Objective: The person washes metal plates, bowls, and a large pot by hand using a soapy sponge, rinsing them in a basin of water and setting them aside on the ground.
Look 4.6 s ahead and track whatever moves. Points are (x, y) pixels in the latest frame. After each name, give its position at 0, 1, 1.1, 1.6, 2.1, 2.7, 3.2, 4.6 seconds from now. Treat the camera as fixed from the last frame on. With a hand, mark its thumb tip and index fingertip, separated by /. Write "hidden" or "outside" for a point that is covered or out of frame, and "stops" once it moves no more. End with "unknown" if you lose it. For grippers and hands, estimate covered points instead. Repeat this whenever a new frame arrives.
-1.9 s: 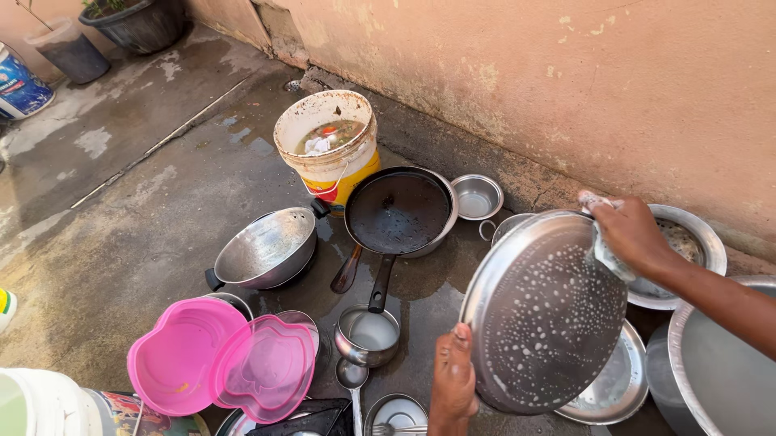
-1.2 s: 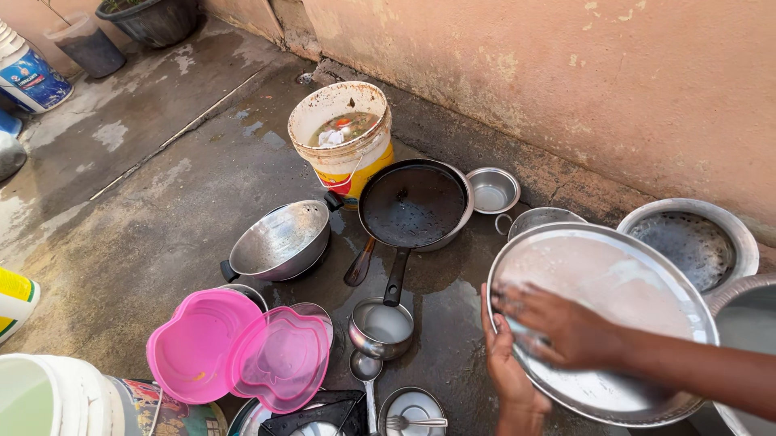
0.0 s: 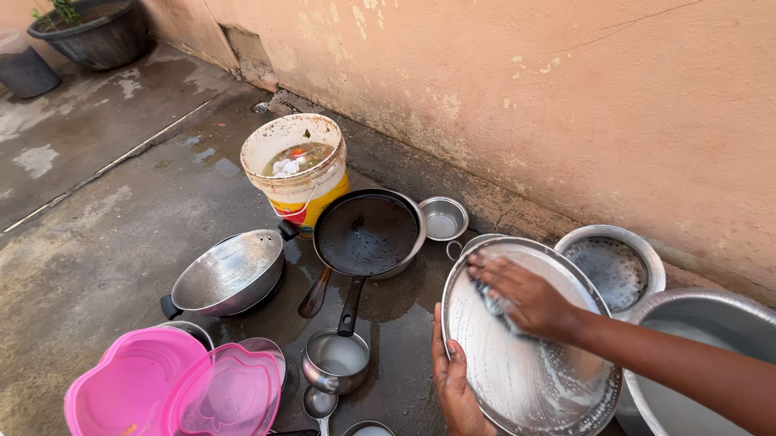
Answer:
large round steel plate: (531, 337) (496, 361) (520, 388) (504, 369) (535, 313) (449, 289) (467, 313) (544, 360)
soapy scrubber and rag: (497, 303) (574, 290) (553, 316) (534, 311) (561, 275) (478, 354) (488, 304) (588, 357)
left hand: (454, 344)/(440, 309) (488, 348)/(477, 310) (503, 359)/(508, 329) (494, 353)/(493, 317) (490, 360)/(466, 317) (449, 339)/(438, 312) (466, 339)/(455, 313) (505, 374)/(481, 361)
right hand: (493, 294)/(475, 268) (561, 269)/(567, 245) (519, 323)/(515, 299) (511, 306)/(519, 285) (532, 264)/(555, 261) (479, 377)/(459, 337) (482, 308)/(476, 293) (575, 359)/(554, 338)

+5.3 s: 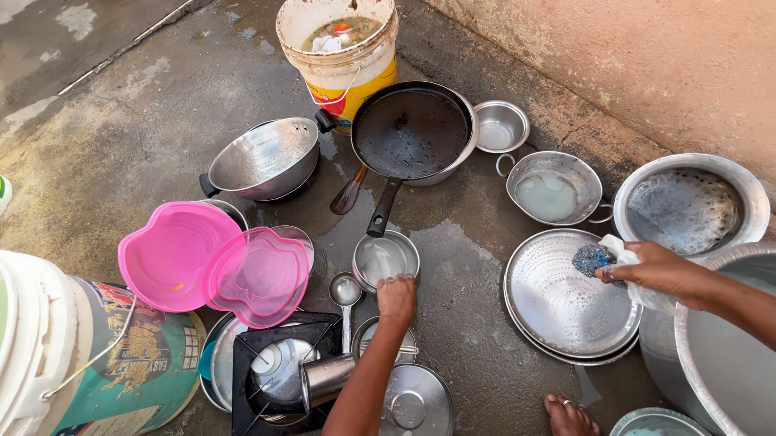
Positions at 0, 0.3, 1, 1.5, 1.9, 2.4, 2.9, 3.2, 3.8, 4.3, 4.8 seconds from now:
soapy scrubber and rag: (612, 264) (613, 269) (560, 237) (554, 273) (678, 405) outside outside outside (662, 430) (651, 404) outside
round steel bowl: (386, 260) (420, 242) (555, 277) (573, 291) (537, 284) (542, 306) (539, 307) (538, 310) (527, 286) (525, 277) (555, 306)
left hand: (403, 287)/(403, 285) (429, 270)/(420, 263) (494, 266)/(523, 262) (513, 275)/(539, 270) (468, 279)/(490, 268) (472, 297)/(492, 286) (474, 299)/(493, 292) (475, 300)/(492, 295) (466, 279)/(484, 273) (470, 272)/(489, 268) (493, 296)/(510, 297)
right hand: (599, 272)/(603, 267) (593, 271)/(608, 275) (547, 258)/(534, 232) (552, 292)/(537, 263) (685, 406)/(674, 391) outside outside outside outside (637, 423)/(632, 402) outside/(696, 431)

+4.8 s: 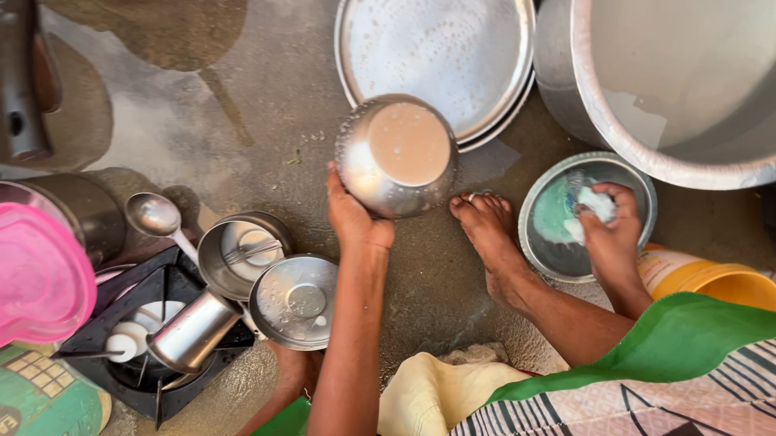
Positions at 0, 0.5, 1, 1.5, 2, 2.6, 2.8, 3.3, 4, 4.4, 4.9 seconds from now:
soapy scrubber and rag: (588, 206) (511, 87) outside (255, 36) (314, 40) outside (292, 18) outside outside (359, 92) (364, 36)
round steel bowl: (395, 155) (452, 131) (355, 52) (399, 57) (366, 55) (381, 46) (393, 83) (396, 124) (376, 126) (381, 98) (368, 111)
left hand: (329, 170)/(356, 152) (370, 137)/(402, 115) (250, 82)/(281, 34) (289, 77)/(333, 44) (290, 91)/(321, 40) (293, 81)/(313, 31) (269, 77)/(313, 25) (189, 137)/(285, 131) (239, 103)/(296, 93) (290, 101)/(284, 54) (275, 121)/(271, 67)
right hand: (580, 210)/(594, 185) (516, 129)/(467, 87) outside (262, 98)/(224, 28) (309, 105)/(250, 28) (251, 22)/outside (299, 95)/(248, 34) (315, 74)/(375, 61) (283, 22)/(358, 61) (395, 169)/(356, 102) (405, 90)/(370, 78)

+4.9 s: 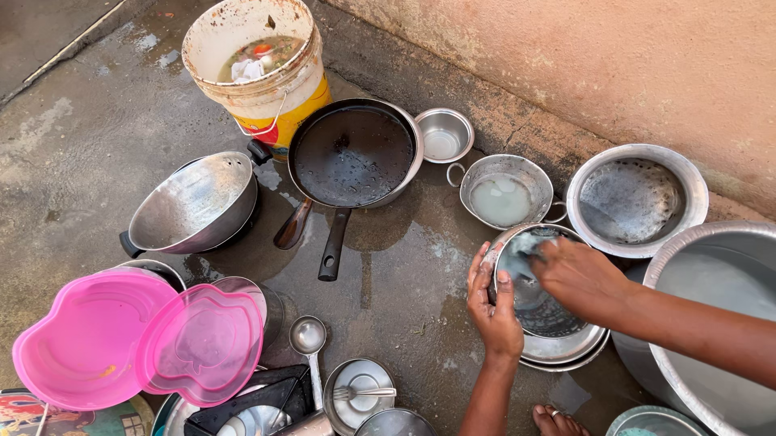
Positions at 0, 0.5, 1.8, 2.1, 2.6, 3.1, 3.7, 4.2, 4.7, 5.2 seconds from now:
soapy scrubber and rag: (529, 252) (533, 259) (530, 306) (530, 308) (546, 271) (530, 313) (539, 301) (538, 292) (612, 289) (603, 295)
round steel bowl: (546, 282) (548, 291) (559, 291) (558, 289) (543, 281) (554, 289) (559, 287) (568, 296) (546, 291) (564, 308)
left hand: (501, 270)/(500, 250) (505, 275)/(502, 255) (514, 272)/(512, 252) (510, 273)/(508, 254) (497, 266)/(497, 248) (502, 274)/(504, 254) (512, 276)/(511, 255) (526, 274)/(522, 255) (516, 276)/(506, 264) (345, 322)/(326, 318)
right hand: (544, 282)/(523, 271) (552, 305)/(525, 288) (557, 327)/(554, 331) (545, 330)/(551, 334) (555, 293)/(554, 263) (563, 314)/(558, 308) (549, 312)/(548, 289) (542, 313)/(533, 299) (601, 268)/(584, 270) (589, 291)/(588, 291)

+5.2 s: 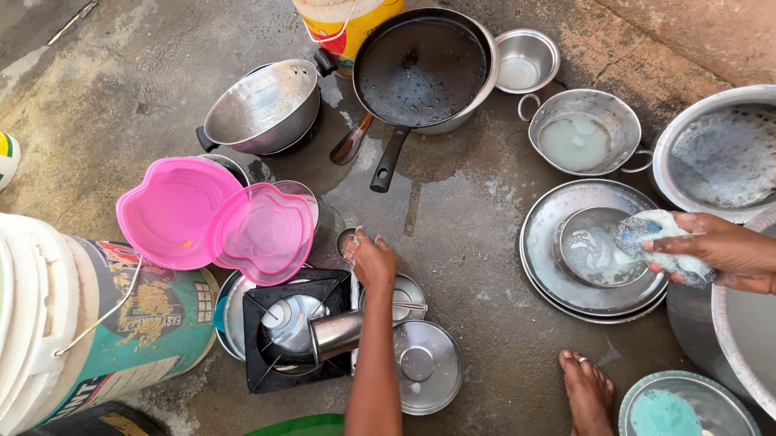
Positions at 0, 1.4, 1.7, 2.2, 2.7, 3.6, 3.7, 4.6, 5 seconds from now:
soapy scrubber and rag: (661, 245) (597, 228) (596, 216) (622, 205) (671, 199) (647, 245) (565, 246) (573, 260) (557, 249)
steel fork: (409, 305) (538, 250) (598, 277) (627, 261) (591, 276) (598, 275) hidden hidden hidden
round steel tiffin container: (400, 300) (400, 300) (400, 300) (400, 300) (400, 300) (501, 242) (568, 251) (589, 246) (659, 235)
left hand: (380, 238)/(362, 231) (520, 247)/(551, 267) (593, 252)/(600, 260) (622, 272)/(637, 282) (592, 277)/(585, 266) (439, 245)/(458, 232) (490, 246)/(515, 234) (494, 234)/(520, 227) (510, 234)/(542, 224)
right hand: (645, 238)/(643, 239) (610, 236)/(591, 227) (587, 239)/(601, 189) (617, 218)/(616, 207) (660, 202)/(651, 192) (662, 203)/(619, 222) (577, 267)/(555, 230) (568, 274)/(567, 217) (558, 267)/(549, 211)

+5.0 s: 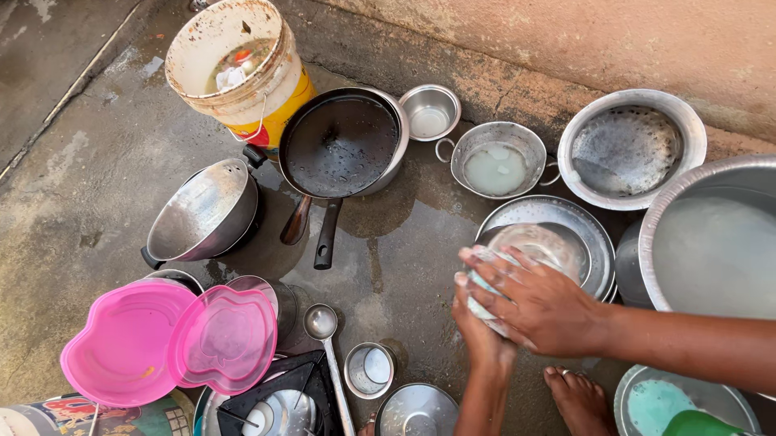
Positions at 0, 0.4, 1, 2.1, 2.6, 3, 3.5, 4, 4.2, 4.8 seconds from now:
soapy scrubber and rag: (487, 288) (546, 240) (521, 280) (546, 256) (522, 278) (517, 280) (531, 275) (512, 267) (532, 316) (522, 290)
round steel tiffin container: (521, 266) (521, 294) (531, 316) (547, 311) (523, 277) (530, 281) (528, 280) (535, 285) (526, 286) (518, 277)
left hand: (456, 282)/(481, 266) (434, 307)/(460, 306) (450, 299)/(485, 296) (486, 271)/(512, 302) (490, 270)/(487, 249) (486, 267)/(492, 245) (490, 266)/(491, 244) (495, 269)/(492, 249) (500, 277)/(492, 254) (487, 267)/(462, 242)
right hand: (494, 304)/(470, 257) (497, 255)/(502, 261) (515, 276)/(515, 272) (519, 258)/(554, 283) (511, 285)/(523, 258) (520, 307)/(518, 301) (524, 308)/(520, 279) (531, 290)/(521, 280) (551, 322)/(520, 298) (543, 314)/(527, 302)

